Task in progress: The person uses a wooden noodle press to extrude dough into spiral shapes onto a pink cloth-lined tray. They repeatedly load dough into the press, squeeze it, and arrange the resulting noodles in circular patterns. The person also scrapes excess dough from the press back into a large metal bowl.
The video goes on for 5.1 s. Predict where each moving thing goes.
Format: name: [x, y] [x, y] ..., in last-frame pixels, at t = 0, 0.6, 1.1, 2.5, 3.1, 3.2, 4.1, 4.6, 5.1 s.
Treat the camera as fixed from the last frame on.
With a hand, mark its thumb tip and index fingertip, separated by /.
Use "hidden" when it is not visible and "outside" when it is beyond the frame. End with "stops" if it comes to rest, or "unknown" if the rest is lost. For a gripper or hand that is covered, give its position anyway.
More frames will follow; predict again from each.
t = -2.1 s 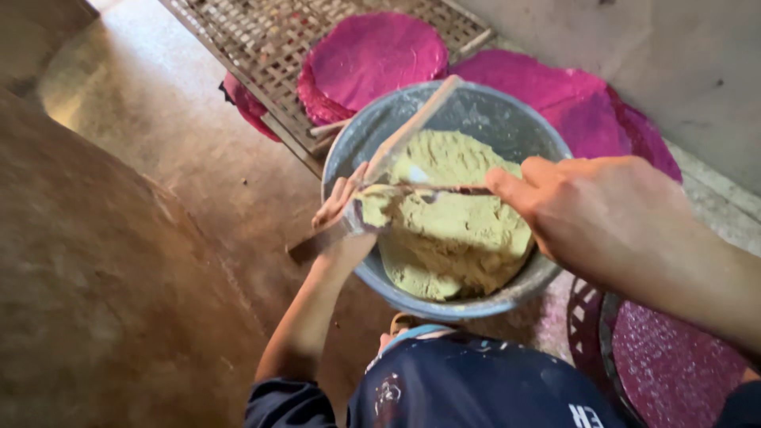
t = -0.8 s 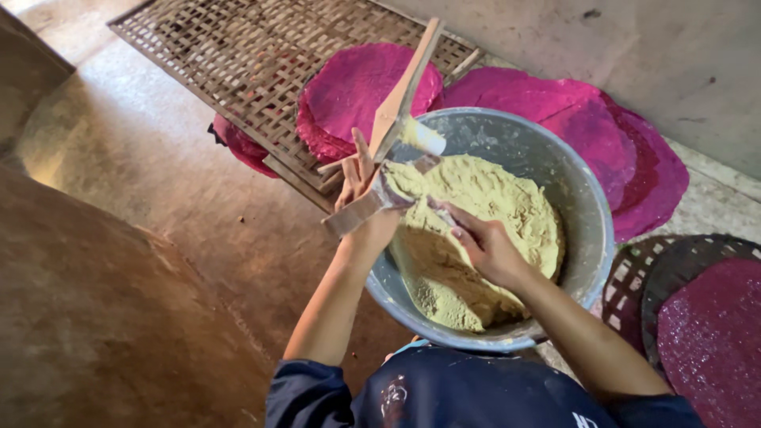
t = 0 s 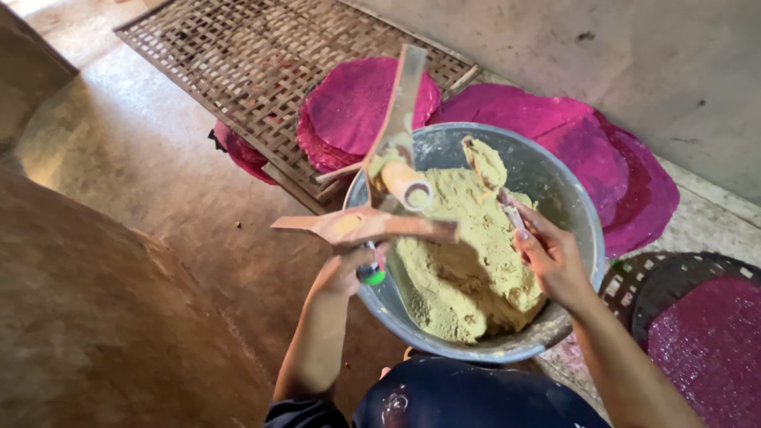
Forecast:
wooden noodle press: [380, 202] [371, 239] [402, 218] [572, 356] outside outside outside outside outside
narrow dough spatula: [502, 196] [500, 217] [477, 204] [434, 227] stops
black woven tray lined with pink cloth: [696, 342] [696, 342] [696, 342] [696, 342] [696, 342] outside outside stops
left hand: [373, 255]/[381, 226] [385, 277]/[370, 227] [423, 252]/[406, 207] [577, 364]/[575, 329] [759, 348]/[756, 301] [734, 314]/[693, 254] [738, 232]/outside [727, 233]/[745, 221] [699, 207]/[722, 213]
right hand: [519, 238]/[514, 205] [543, 244]/[515, 219] [504, 239]/[493, 205] [634, 387]/[658, 375] outside outside outside outside outside

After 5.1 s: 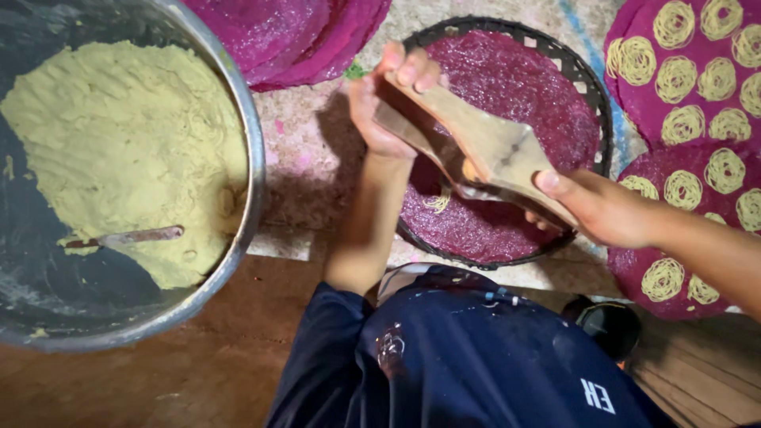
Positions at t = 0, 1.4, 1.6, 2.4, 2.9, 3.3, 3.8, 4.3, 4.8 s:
wooden noodle press: [482, 152] [482, 126] [487, 119] [453, 113] [445, 99] [457, 87] [480, 74] [504, 68] [574, 107]
left hand: [364, 81]/[387, 78] [418, 151]/[432, 125] [407, 186]/[406, 149] [340, 35]/[372, 47] [335, 22]/[367, 34] [345, 4]/[379, 13] [374, 5]/[423, 9] [411, 139]/[415, 104] [433, 178]/[422, 170]
right hand: [542, 175]/[533, 222] [540, 155]/[526, 188] [543, 151]/[522, 182] [504, 128]/[502, 177] [498, 115]/[496, 157] [510, 102]/[508, 147] [532, 91]/[524, 123] [549, 98]/[532, 131] [614, 157]/[562, 142]

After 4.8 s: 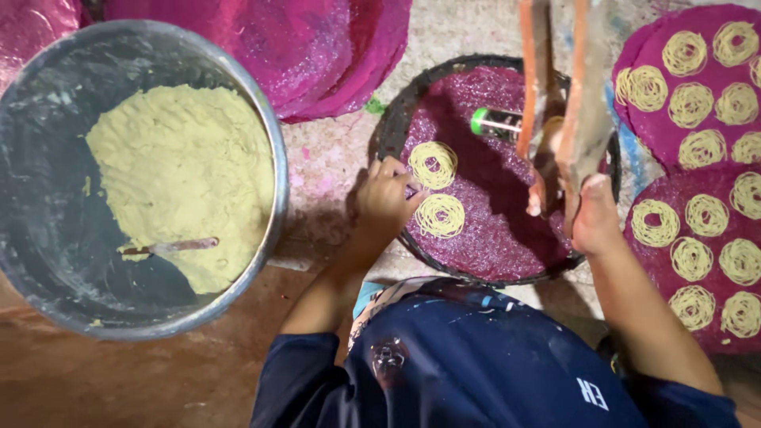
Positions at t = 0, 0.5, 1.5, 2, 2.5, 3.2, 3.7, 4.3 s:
wooden noodle press: [559, 128] [626, 179] [636, 178] [461, 170] [416, 150] [418, 133] [439, 118] [462, 109]
black woven tray lined with pink cloth: [495, 170] [495, 170] [496, 178] [483, 180] stops
left hand: [426, 197]/[415, 190] [427, 184]/[422, 183] [396, 188]/[395, 170] [333, 105]/[384, 99] [307, 104]/[340, 116] [308, 81]/[343, 97] [339, 69]/[374, 75] [402, 184]/[402, 158]
right hand: [598, 177]/[552, 162] [659, 238]/[591, 204] [663, 240]/[596, 213] [516, 172]/[504, 211] [458, 153]/[478, 181] [464, 141]/[472, 158] [482, 128]/[489, 142] [506, 131]/[497, 141]

